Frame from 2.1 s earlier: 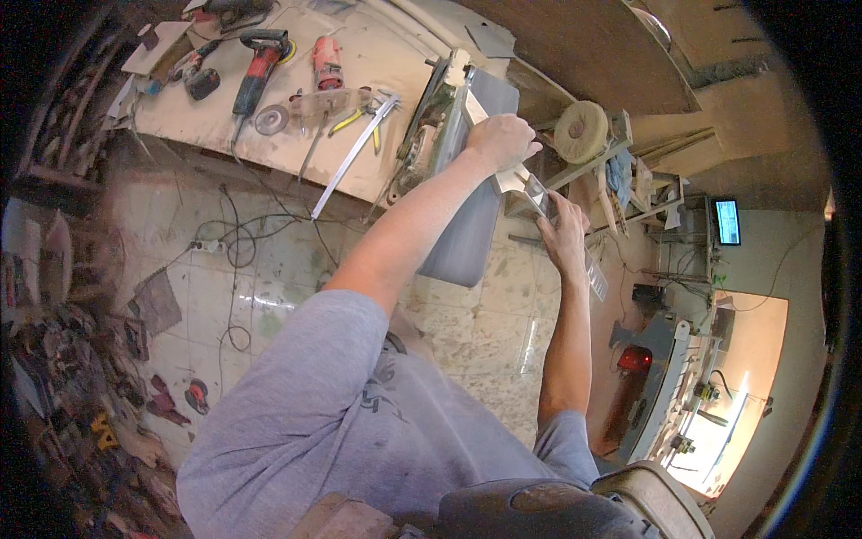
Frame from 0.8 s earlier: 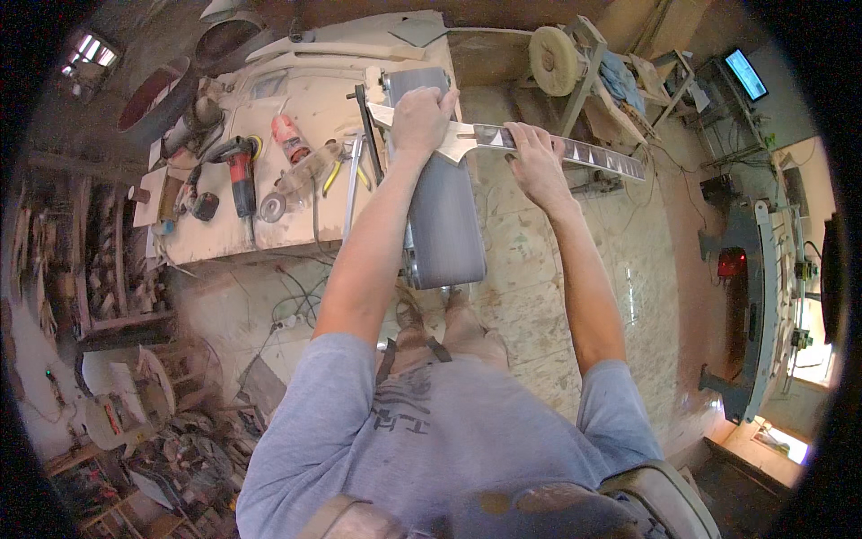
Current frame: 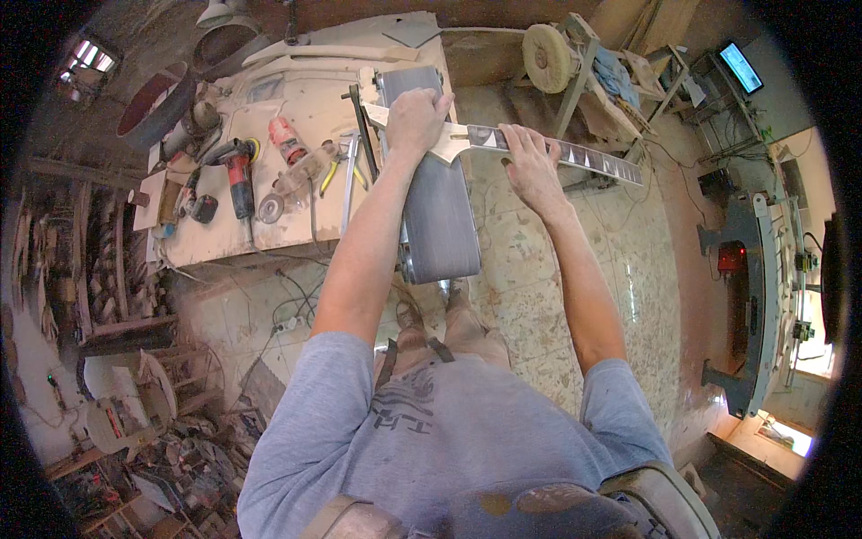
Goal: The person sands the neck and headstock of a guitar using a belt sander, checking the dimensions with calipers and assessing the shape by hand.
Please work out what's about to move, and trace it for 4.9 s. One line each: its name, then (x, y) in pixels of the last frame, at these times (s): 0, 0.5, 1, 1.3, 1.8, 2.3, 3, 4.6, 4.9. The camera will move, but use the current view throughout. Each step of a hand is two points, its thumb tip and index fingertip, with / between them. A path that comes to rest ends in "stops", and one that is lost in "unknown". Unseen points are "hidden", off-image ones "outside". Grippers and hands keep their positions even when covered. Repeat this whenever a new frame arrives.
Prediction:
wooden guitar neck: (498, 139) (501, 140) (508, 140) (510, 141) (506, 142) (516, 149) (521, 151) (528, 147) (530, 149)
left hand: (451, 98)/(432, 109) (444, 92)/(434, 97) (443, 80)/(445, 93) (445, 79)/(449, 98) (451, 82)/(444, 98) (472, 98)/(455, 102) (487, 90)/(475, 99) (478, 83)/(475, 99) (478, 86)/(475, 102)
right hand: (509, 163)/(504, 128) (523, 158)/(509, 128) (529, 158)/(516, 130) (531, 158)/(518, 129) (528, 160)/(515, 131) (533, 169)/(520, 134) (544, 176)/(533, 139) (545, 169)/(531, 135) (547, 168)/(531, 134)

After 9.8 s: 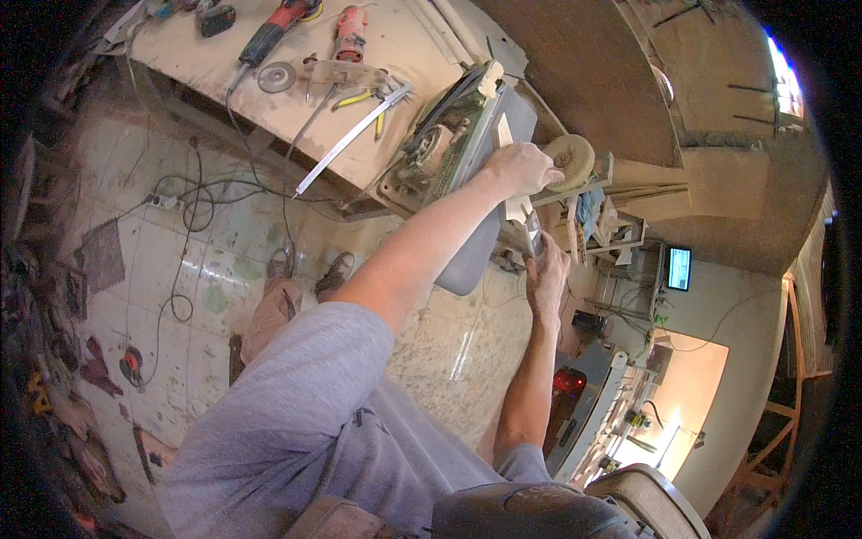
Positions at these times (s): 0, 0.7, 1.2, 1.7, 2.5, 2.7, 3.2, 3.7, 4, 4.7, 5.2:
wooden guitar neck: (536, 239) (535, 242) (538, 269) (535, 371) (535, 374) (529, 360) (417, 300) (181, 198) (144, 145) (154, 200) (128, 202)
long steel calipers: (349, 137) (349, 137) (349, 137) (349, 137) (349, 137) (349, 137) (349, 137) (349, 137) (357, 131) (373, 149) (340, 169)
left hand: (564, 177)/(540, 172) (560, 172)/(541, 177) (567, 184)/(559, 186) (555, 270)/(549, 278) (518, 340)/(510, 341) (488, 340)/(483, 341) (414, 370)/(418, 345) (217, 241)/(249, 234) (153, 205)/(154, 188) (134, 250)/(121, 232) (101, 247)/(96, 230)
right hand: (532, 265)/(545, 234) (527, 264)/(543, 237) (529, 282)/(549, 253) (550, 373)/(523, 356) (545, 374)/(527, 371) (542, 359)/(518, 360) (449, 296)/(403, 308) (183, 163)/(184, 160) (327, 142)/(345, 144) (374, 140)/(380, 146) (351, 123)/(372, 126)

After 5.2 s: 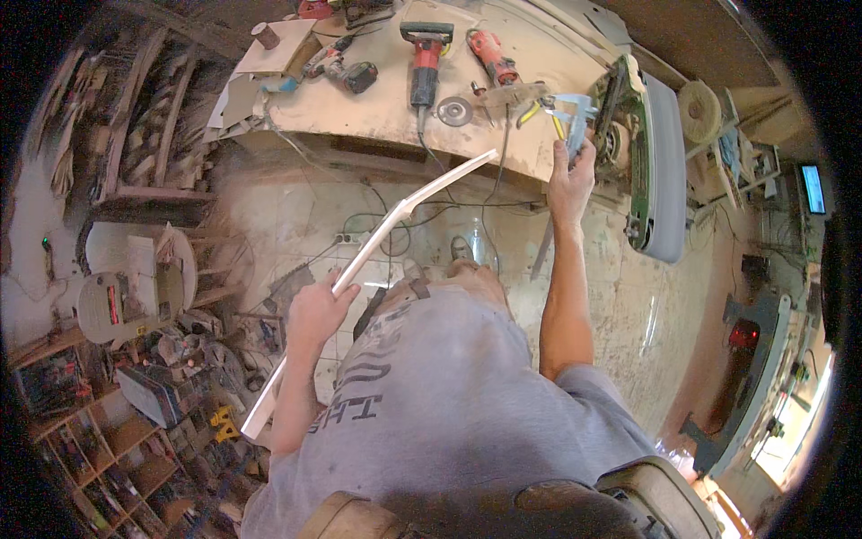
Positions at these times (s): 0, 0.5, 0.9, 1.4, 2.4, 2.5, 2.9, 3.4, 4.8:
wooden guitar neck: (370, 247) (363, 271) (358, 272) (365, 268) (371, 266) (371, 266) (369, 272) (374, 272) (380, 274)
long steel calipers: (563, 182) (519, 257) (507, 260) (507, 262) (514, 264) (514, 264) (520, 265) (482, 282) (557, 269)
left hand: (355, 289)/(337, 277) (346, 305)/(331, 288) (343, 307)/(328, 292) (345, 310)/(328, 294) (348, 315)/(336, 301) (348, 315)/(337, 300) (347, 316)/(334, 299) (355, 318)/(339, 305) (355, 322)/(340, 301)
right hand: (559, 144)/(571, 141) (494, 218)/(507, 198) (487, 229)/(497, 204) (486, 226)/(498, 212) (487, 227)/(502, 213) (487, 228)/(503, 214) (492, 227)/(508, 214) (457, 249)/(470, 227) (532, 227)/(546, 211)

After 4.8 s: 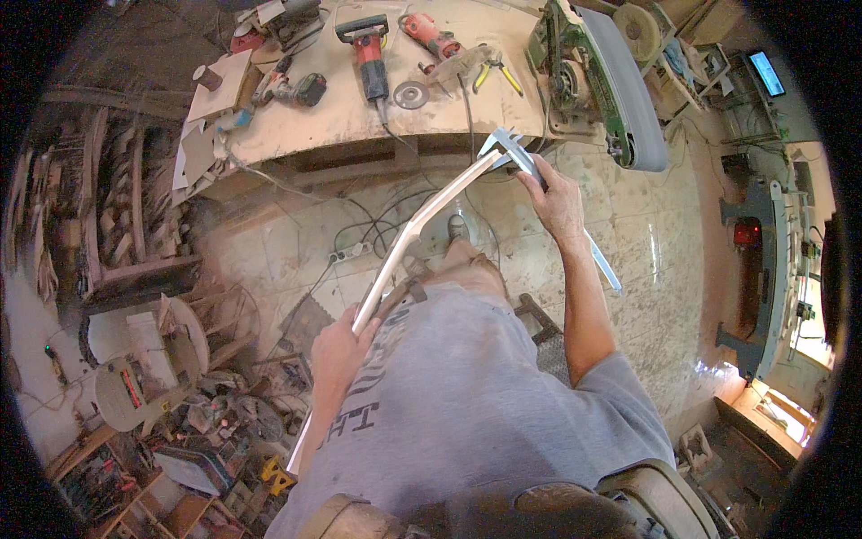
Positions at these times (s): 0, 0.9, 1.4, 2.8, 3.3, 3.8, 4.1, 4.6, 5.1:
wooden guitar neck: (388, 267) (388, 260) (388, 260) (374, 204) (402, 135) (515, 120) (545, 112) (551, 109) (546, 90)
long steel calipers: (559, 206) (563, 203) (559, 198) (520, 116) (629, 72) stops
left hand: (377, 322)/(356, 307) (374, 317)/(355, 303) (374, 318)/(356, 306) (372, 255)/(348, 244) (391, 205)/(365, 175) (574, 71)/(560, 102) (604, 76)/(581, 98) (590, 75)/(573, 97) (592, 60)/(571, 84)
right hand: (521, 175)/(530, 157) (522, 169)/(533, 154) (518, 166)/(532, 151) (515, 87)/(519, 83) (503, 41)/(502, 46) (637, 75)/(634, 73) (641, 84)/(641, 85) (628, 75)/(631, 79) (628, 71)/(633, 77)

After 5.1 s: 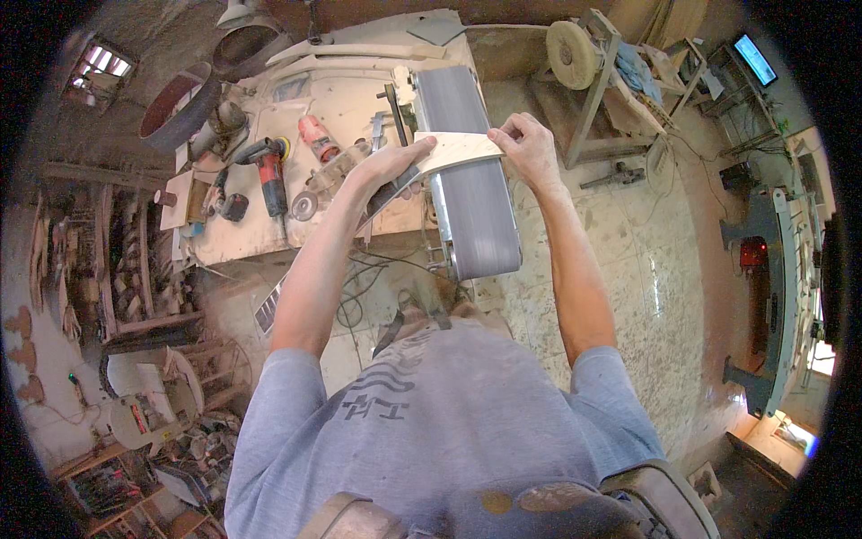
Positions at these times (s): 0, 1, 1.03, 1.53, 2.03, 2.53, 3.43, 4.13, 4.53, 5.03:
wooden guitar neck: (377, 199) (375, 193) (374, 193) (354, 177) (369, 173) (375, 183) (380, 184) (372, 170) (360, 163) (367, 159)
left hand: (434, 140)/(420, 175) (436, 136)/(425, 163) (435, 137)/(425, 163) (421, 133)/(409, 155) (440, 130)/(422, 155) (436, 129)/(422, 153) (437, 129)/(428, 156) (442, 129)/(429, 153) (429, 123)/(413, 150) (434, 127)/(415, 150)

